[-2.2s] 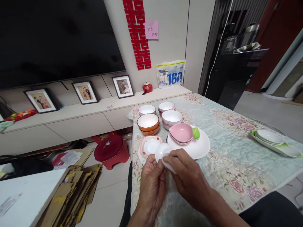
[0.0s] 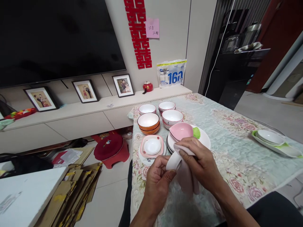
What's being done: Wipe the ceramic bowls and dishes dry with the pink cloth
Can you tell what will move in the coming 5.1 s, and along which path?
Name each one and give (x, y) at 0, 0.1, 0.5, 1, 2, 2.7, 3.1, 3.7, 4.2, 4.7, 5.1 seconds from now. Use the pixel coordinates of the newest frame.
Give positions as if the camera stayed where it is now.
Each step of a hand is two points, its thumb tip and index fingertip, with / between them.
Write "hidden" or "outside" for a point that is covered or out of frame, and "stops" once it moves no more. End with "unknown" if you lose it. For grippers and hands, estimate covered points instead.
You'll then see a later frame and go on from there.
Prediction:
small white ceramic dish: (174, 161) (173, 159) (174, 159) (170, 163) (173, 160) (171, 160) (170, 162) (169, 157) (166, 152) (165, 152) (171, 158)
pink cloth: (187, 175) (188, 174) (189, 171) (181, 165) (186, 169) (181, 170) (179, 164) (177, 160) (172, 163) (177, 169) (183, 168)
left hand: (177, 168)/(173, 169) (175, 168)/(171, 168) (174, 166)/(170, 164) (175, 165)/(176, 166) (173, 165)/(175, 164) (171, 162)/(173, 163) (173, 165)/(174, 166) (173, 164)/(173, 165) (167, 160)/(167, 156) (165, 158)/(164, 154) (169, 163)/(169, 160)
right hand: (181, 151)/(175, 146) (182, 148)/(177, 144) (183, 147)/(178, 143) (177, 159)/(169, 157) (180, 152)/(174, 147) (178, 153)/(172, 147) (177, 157)/(170, 151) (176, 162)/(167, 154) (174, 165)/(165, 156) (176, 154)/(171, 148) (181, 147)/(175, 145)

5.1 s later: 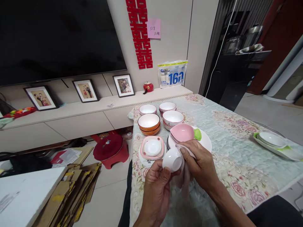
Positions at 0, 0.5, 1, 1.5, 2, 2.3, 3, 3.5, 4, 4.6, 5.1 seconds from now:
small white ceramic dish: (172, 160) (171, 164) (167, 153) (167, 155) (168, 156) (167, 154) (174, 161) (172, 158) (170, 157) (171, 164) (177, 169)
pink cloth: (184, 170) (182, 166) (173, 166) (174, 169) (178, 172) (175, 169) (185, 177) (192, 181) (188, 171) (191, 167) (180, 167)
left hand: (170, 165)/(170, 161) (176, 169)/(176, 168) (167, 159)/(162, 149) (166, 160)/(163, 152) (168, 161)/(166, 154) (167, 160)/(165, 154) (172, 165)/(171, 164) (170, 165)/(167, 156) (164, 155)/(166, 145) (163, 155)/(171, 148) (175, 166)/(176, 153)
right hand: (182, 149)/(177, 147) (179, 160)/(172, 155) (174, 164)/(166, 158) (174, 162)/(169, 161) (176, 161)/(170, 159) (173, 163)/(168, 161) (184, 150)/(180, 149) (184, 150)/(180, 149) (177, 162)/(174, 160) (188, 158)/(181, 160) (179, 162)/(175, 165)

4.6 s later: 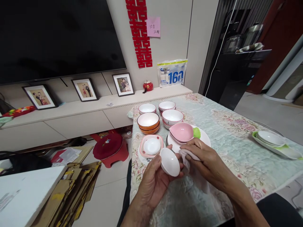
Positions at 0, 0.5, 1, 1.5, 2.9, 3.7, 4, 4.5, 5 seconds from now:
small white ceramic dish: (170, 162) (175, 167) (175, 167) (169, 159) (286, 132) (271, 134) stops
pink cloth: (189, 165) (179, 165) (188, 186) (193, 192) (169, 167) (169, 167) (169, 167) (169, 167) (172, 175)
left hand: (162, 154)/(170, 147) (173, 165)/(175, 151) (177, 174)/(174, 148) (172, 166)/(165, 144) unknown
right hand: (187, 157)/(179, 159) (178, 161)/(174, 164) (179, 160)/(175, 159) (179, 166)/(179, 166) (286, 140)/(281, 142) (280, 139)/(272, 136) (240, 142)/(233, 135) (177, 166)/(175, 177) (175, 159)/(171, 164)

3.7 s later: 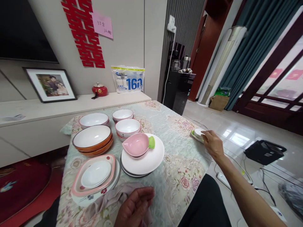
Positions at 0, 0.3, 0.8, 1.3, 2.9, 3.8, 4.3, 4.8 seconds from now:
pink cloth: (114, 201) (114, 201) (114, 201) (116, 217) (132, 189) (129, 193) (128, 194) (126, 186)
small white ceramic dish: (96, 173) (96, 173) (96, 173) (96, 173) (106, 184) (126, 190) (123, 191) (126, 201)
left hand: (151, 196)/(152, 190) (152, 202)/(153, 195) (95, 186)/(104, 175) (88, 187)/(98, 186) (90, 186)/(97, 164) (118, 185)/(128, 168) (116, 189)/(124, 170) (122, 190)/(130, 179)
right hand: (205, 134)/(202, 132) (182, 147)/(178, 141) (128, 195)/(125, 211) (126, 185)/(121, 194) (144, 168)/(139, 173) unknown

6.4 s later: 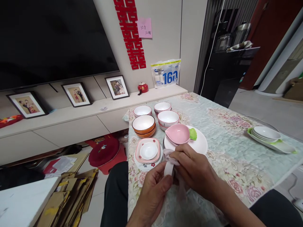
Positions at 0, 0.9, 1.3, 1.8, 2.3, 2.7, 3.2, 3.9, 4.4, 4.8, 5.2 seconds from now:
pink cloth: (178, 172) (183, 175) (181, 176) (176, 172) (167, 166) (169, 169) (180, 193) (170, 186) (183, 188) (167, 169) (183, 182)
small white ceramic dish: (169, 170) (172, 172) (169, 170) (166, 167) (165, 165) (167, 167) (168, 168) (161, 162) (167, 168) (162, 166) (170, 169)
left hand: (173, 176)/(180, 164) (174, 181)/(173, 156) (173, 181)/(170, 156) (159, 162)/(164, 154) (163, 168)/(164, 155) (163, 168)/(166, 158) (168, 173)/(166, 154) (159, 167)/(154, 149) (166, 175)/(163, 173) (170, 170)/(167, 162) (174, 173)/(171, 171)
right hand: (176, 159)/(170, 160) (176, 158)/(170, 160) (175, 159)/(169, 160) (175, 160)/(171, 162) (173, 171)/(170, 178) (169, 165)/(164, 166) (169, 163)/(167, 165) (168, 175)/(167, 179) (175, 168)/(174, 166) (168, 171)/(160, 170) (175, 154)/(170, 156)

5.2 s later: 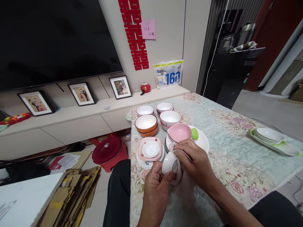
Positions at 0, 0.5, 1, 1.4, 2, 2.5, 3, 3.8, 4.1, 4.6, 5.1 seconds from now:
pink cloth: (185, 179) (187, 184) (186, 184) (169, 169) (176, 178) (185, 185) (181, 186) (164, 161) (178, 184) (184, 187) (185, 186)
small white ceramic dish: (171, 166) (170, 165) (169, 165) (166, 165) (167, 168) (170, 165) (168, 166) (164, 164) (166, 164) (170, 168) (172, 168)
left hand: (176, 170)/(173, 168) (174, 169)/(172, 165) (175, 169)/(171, 163) (175, 172)/(172, 169) (170, 168)/(170, 161) (173, 171)/(169, 168) (174, 171)/(171, 168) (172, 169)/(168, 160) (168, 167)/(166, 162) (174, 172)/(169, 169) (175, 174)/(171, 174)
right hand: (177, 152)/(172, 154) (175, 153)/(172, 155) (175, 154)/(172, 157) (171, 165)/(166, 169) (173, 160)/(168, 161) (174, 156)/(170, 157) (174, 158)/(169, 160) (170, 166)/(164, 170) (174, 156)/(169, 159) (176, 153)/(171, 155) (177, 152)/(172, 153)

